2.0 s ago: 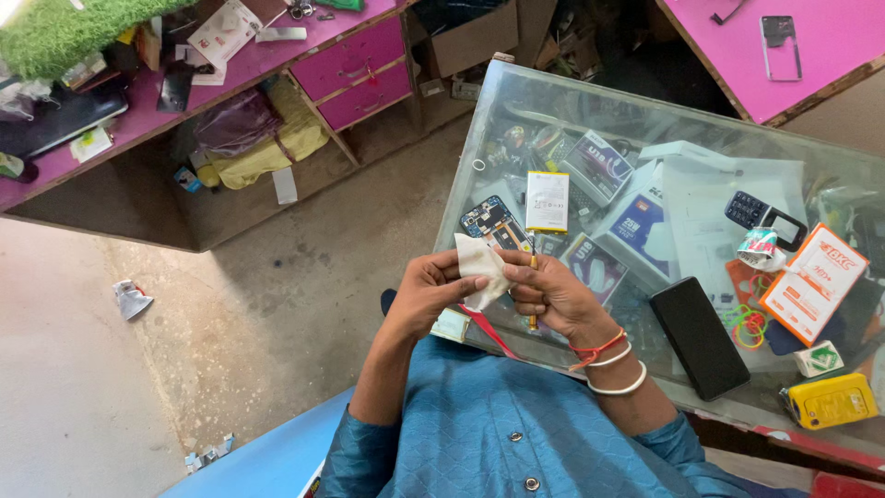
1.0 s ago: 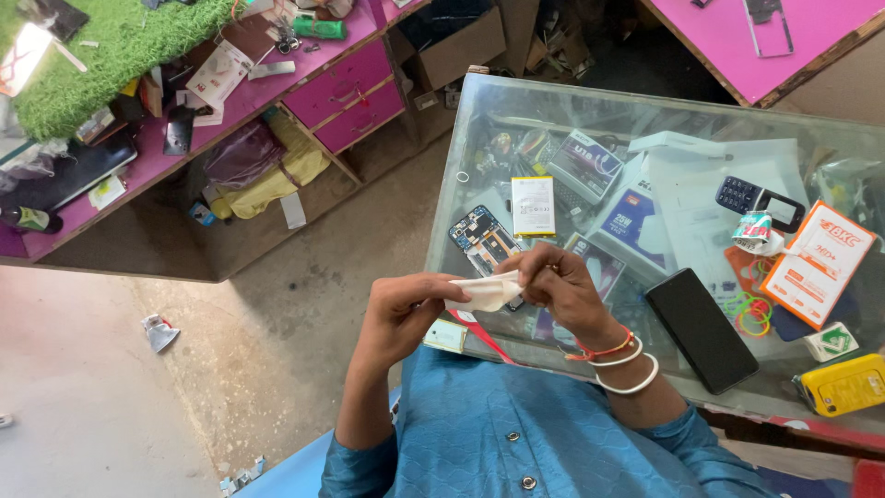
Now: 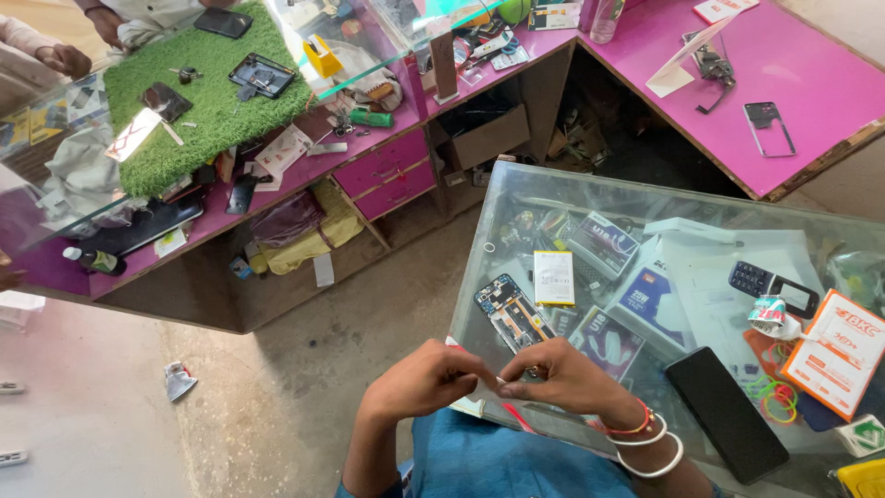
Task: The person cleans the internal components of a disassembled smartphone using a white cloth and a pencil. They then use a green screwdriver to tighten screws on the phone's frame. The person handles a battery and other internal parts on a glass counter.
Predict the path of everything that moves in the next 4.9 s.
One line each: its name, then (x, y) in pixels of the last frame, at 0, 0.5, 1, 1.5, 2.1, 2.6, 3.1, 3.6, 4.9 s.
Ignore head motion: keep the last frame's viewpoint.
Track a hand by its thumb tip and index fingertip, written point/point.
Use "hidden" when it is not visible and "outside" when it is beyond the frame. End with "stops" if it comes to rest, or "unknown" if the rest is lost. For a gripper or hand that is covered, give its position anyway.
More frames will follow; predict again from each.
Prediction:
white cloth: (495, 358) (497, 341) (503, 360) (502, 346) (514, 325) (532, 331) (529, 346) (526, 345) (478, 352)
yellow pencil-like tool: (535, 372) (550, 343) (572, 345) (562, 338) (562, 323) (582, 336) (582, 354) (568, 355) (524, 355)
left hand: (468, 385)/(491, 383) (495, 359)/(506, 353) (493, 362)/(505, 353) (485, 350)/(494, 320) (506, 321)/(509, 317) (517, 327)/(527, 320) (519, 351)/(517, 329) (520, 350)/(516, 340) (546, 388)/(491, 325)
right hand: (506, 395)/(501, 385) (516, 355)/(517, 350) (549, 353)/(536, 340) (527, 350)/(522, 344) (533, 329)/(534, 323) (551, 338)/(548, 323) (552, 354)/(559, 352) (545, 352)/(554, 353) (555, 320)/(570, 344)

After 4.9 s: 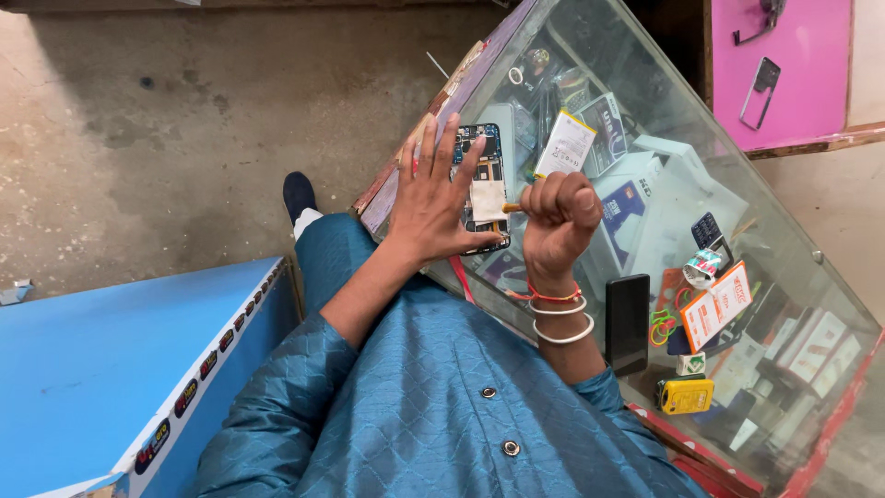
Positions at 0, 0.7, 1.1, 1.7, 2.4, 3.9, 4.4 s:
white cloth: (487, 201) (487, 201) (487, 201) (490, 194) (536, 212) (526, 146) (539, 187)
yellow pencil-like tool: (514, 208) (502, 182) (545, 188) (583, 194) (565, 238) (587, 227) (573, 213)
left hand: (499, 239)/(479, 143) (507, 229)/(473, 118) (502, 233)/(467, 122) (504, 215)/(498, 167) (521, 218)/(528, 197) (492, 144)/(491, 133) (518, 192)/(512, 139)
right hand: (590, 198)/(568, 220) (528, 158)/(540, 194) (589, 181)/(596, 216) (641, 187)/(654, 220) (614, 224)/(604, 249) (637, 203)/(632, 237) (640, 209)/(621, 235)

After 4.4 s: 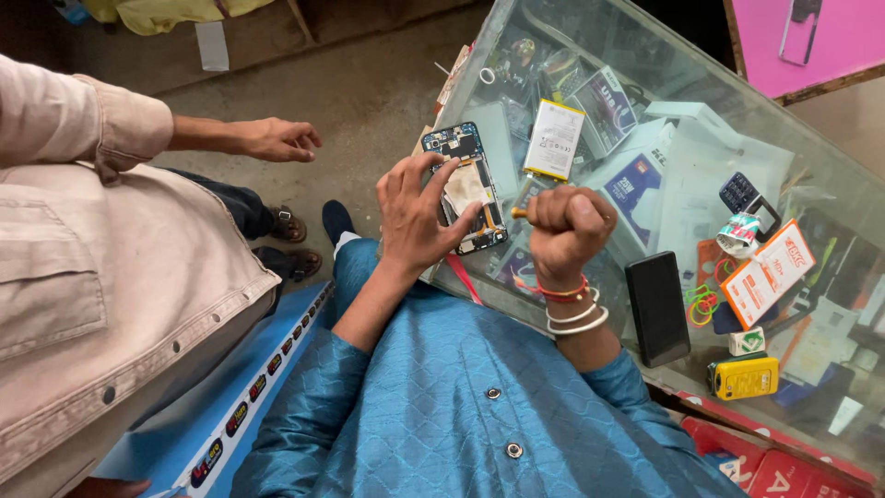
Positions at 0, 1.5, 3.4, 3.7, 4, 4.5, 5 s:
white cloth: (463, 187) (458, 190) outside (32, 254) (83, 199) outside hidden
yellow pencil-like tool: (521, 213) (538, 195) hidden hidden (657, 245) (884, 244) hidden
left hand: (475, 208)/(454, 162) (465, 214)/(452, 188) outside outside/(4, 246) (37, 183)/(82, 206) unknown
right hand: (578, 195)/(576, 226) (590, 186)/(600, 208) unknown

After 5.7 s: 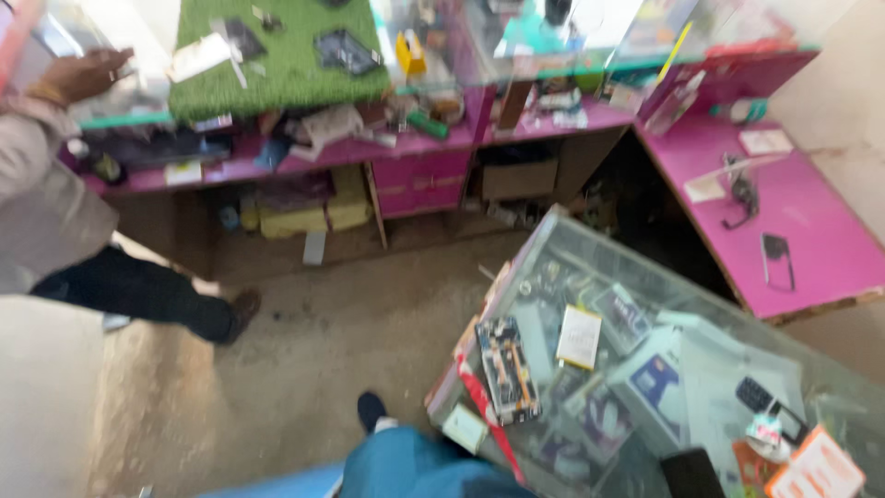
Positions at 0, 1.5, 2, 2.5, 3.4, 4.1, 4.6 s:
white cloth: hidden (276, 439) (273, 428) (270, 418) (527, 328) (577, 393) (577, 393)
disassembled smartphone: (507, 369) (507, 369) (507, 369) (507, 369) (507, 369) (436, 240) (439, 240)
left hand: (336, 405)/(321, 389) (310, 438)/(278, 435) unknown

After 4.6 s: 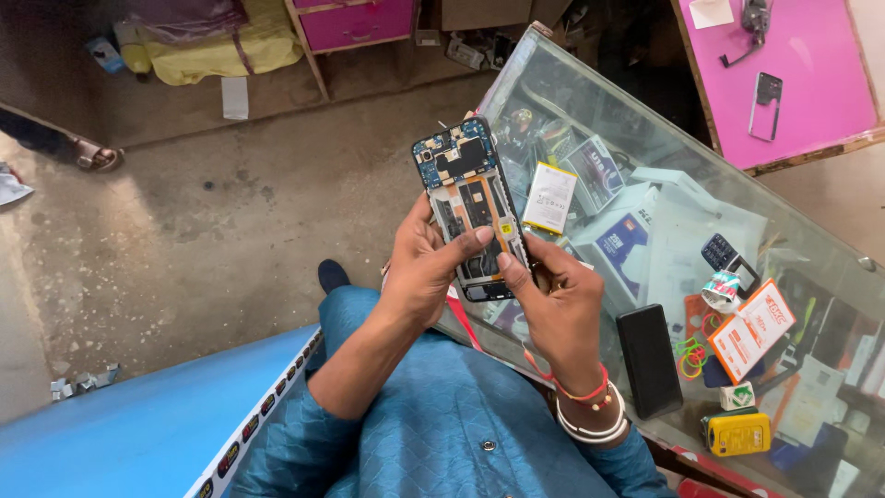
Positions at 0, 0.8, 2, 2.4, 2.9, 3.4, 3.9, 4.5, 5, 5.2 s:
yellow pencil-like tool: hidden hidden hidden hidden hidden (481, 4) outside hidden hidden hidden
disassembled smartphone: (472, 210) (453, 231) (485, 249) (451, 216) (161, 33) outside outside outside outside outside
black keypad phone: hidden hidden hidden outside (554, 49) outside outside outside outside outside
left hand: (486, 232)/(471, 183) (475, 250)/(466, 189) (478, 262)/(469, 222) (440, 238)/(432, 194) (220, 98)/(223, 60) outside outside outside outside outside
right hand: (504, 258)/(508, 233) (512, 284)/(520, 258) (497, 269)/(488, 249) (494, 235)/(505, 213) (523, 76)/(559, 106) outside outside outside outside outside

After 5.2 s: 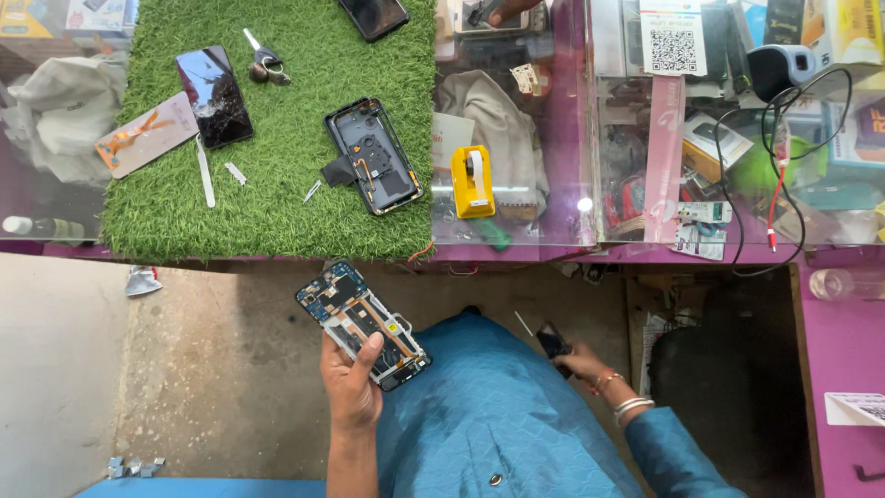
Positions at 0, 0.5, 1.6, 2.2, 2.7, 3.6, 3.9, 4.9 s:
yellow pencil-like tool: hidden hidden hidden hidden (553, 347) (489, 300) (478, 308) hidden
disassembled smartphone: (362, 325) (337, 323) (355, 329) (360, 294) (366, 285) (367, 226) (372, 238) (406, 259)
black keypad phone: (555, 347) (508, 305) (480, 310) (474, 297) (485, 297) hidden hidden hidden
pink wooden drawer: hidden hidden (487, 301) (488, 309) (485, 317) (473, 272) hidden hidden
left hand: (376, 341)/(354, 311) (350, 340)/(330, 311) (363, 344)/(353, 314) (376, 307)/(358, 271) (388, 293)/(364, 260) (386, 245)/(358, 207) (381, 256)/(367, 221) (407, 280)/(392, 278)
right hand: (532, 356)/(538, 345) (492, 307)/(505, 305) (474, 321)/(485, 313) (479, 296)/(483, 294) (496, 307)/(508, 312) (472, 290)/(473, 295) (475, 251)/(454, 248) (424, 276)/(428, 257)

